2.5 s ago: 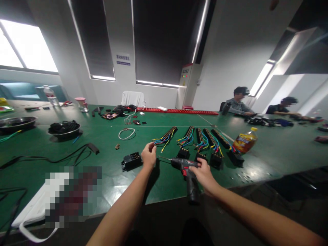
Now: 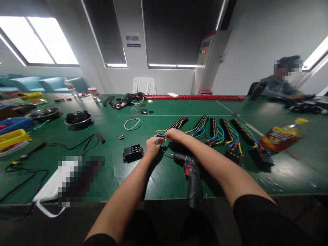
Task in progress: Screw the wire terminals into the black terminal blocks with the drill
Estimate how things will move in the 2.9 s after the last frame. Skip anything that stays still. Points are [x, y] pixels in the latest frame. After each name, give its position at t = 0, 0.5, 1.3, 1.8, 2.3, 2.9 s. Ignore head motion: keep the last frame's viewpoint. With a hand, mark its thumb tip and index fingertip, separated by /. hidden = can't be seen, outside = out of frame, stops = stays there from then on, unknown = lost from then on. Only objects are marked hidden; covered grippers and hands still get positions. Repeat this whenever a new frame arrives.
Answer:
multicolored wire harness: [174, 126] [174, 126] [173, 126] [179, 121] stops
left hand: [162, 141]/[164, 140] [162, 139]/[164, 137] [155, 136]/[156, 136] stops
right hand: [165, 140]/[168, 139] [166, 141]/[167, 139] [161, 138]/[162, 134] [169, 131]/[169, 128] [172, 131]/[173, 127] [172, 132]/[173, 129]

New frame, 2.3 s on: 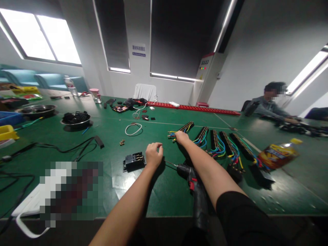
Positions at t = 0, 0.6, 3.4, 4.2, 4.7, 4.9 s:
black and red cordless drill: [195, 182] [195, 182] [195, 182] [197, 182] [198, 192] [198, 192]
left hand: [160, 147]/[162, 147] [160, 146]/[162, 146] [141, 169]/[143, 168] [143, 172]/[145, 171] stops

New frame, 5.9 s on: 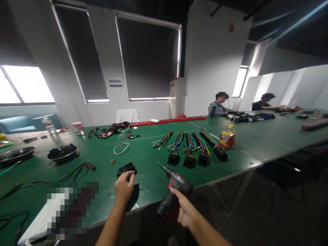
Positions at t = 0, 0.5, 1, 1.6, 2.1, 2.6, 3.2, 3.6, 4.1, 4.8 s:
black and red cordless drill: [177, 192] [177, 197] [177, 163] [169, 159] [177, 153] [176, 154] [171, 157] [171, 158] [170, 159] [178, 152]
black terminal block: [127, 169] [127, 169] [127, 169] [127, 172] [134, 171] [136, 171] stops
left hand: [133, 174]/[134, 173] [131, 173]/[132, 173] [133, 173]/[134, 173] [129, 175]/[123, 167] [135, 176]/[132, 167] [136, 176]/[130, 168] [151, 174]/[151, 169] [150, 173]/[150, 170] [149, 173]/[148, 169] [160, 160]/[159, 156]

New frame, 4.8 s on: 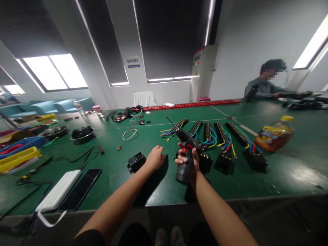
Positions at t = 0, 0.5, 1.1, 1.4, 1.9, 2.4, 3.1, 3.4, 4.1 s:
black and red cordless drill: [187, 150] [186, 149] [184, 150] [186, 150] [185, 153] [184, 155] [187, 153] [187, 154] [206, 192]
left hand: [165, 154]/[165, 149] [166, 141]/[164, 140] [168, 141]/[167, 142] [170, 142]/[169, 143] [168, 143]/[167, 145] [167, 143]/[166, 145] [167, 141]/[167, 142] [167, 141]/[168, 143] [178, 165]/[180, 161]
right hand: [193, 147]/[181, 144] [192, 145]/[180, 144] [189, 145]/[179, 150] [190, 143]/[177, 144] [191, 146]/[177, 149] [189, 148]/[176, 153] [192, 149]/[178, 147] [191, 151]/[178, 149] [215, 193]/[195, 184]

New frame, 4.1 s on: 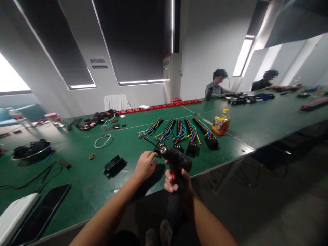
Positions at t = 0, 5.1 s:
black and red cordless drill: [177, 171] [214, 244]
black terminal block: [212, 143] [197, 148]
left hand: [156, 159]/[158, 155] [207, 158]/[208, 151]
right hand: [183, 169]/[169, 168] [216, 240]/[206, 239]

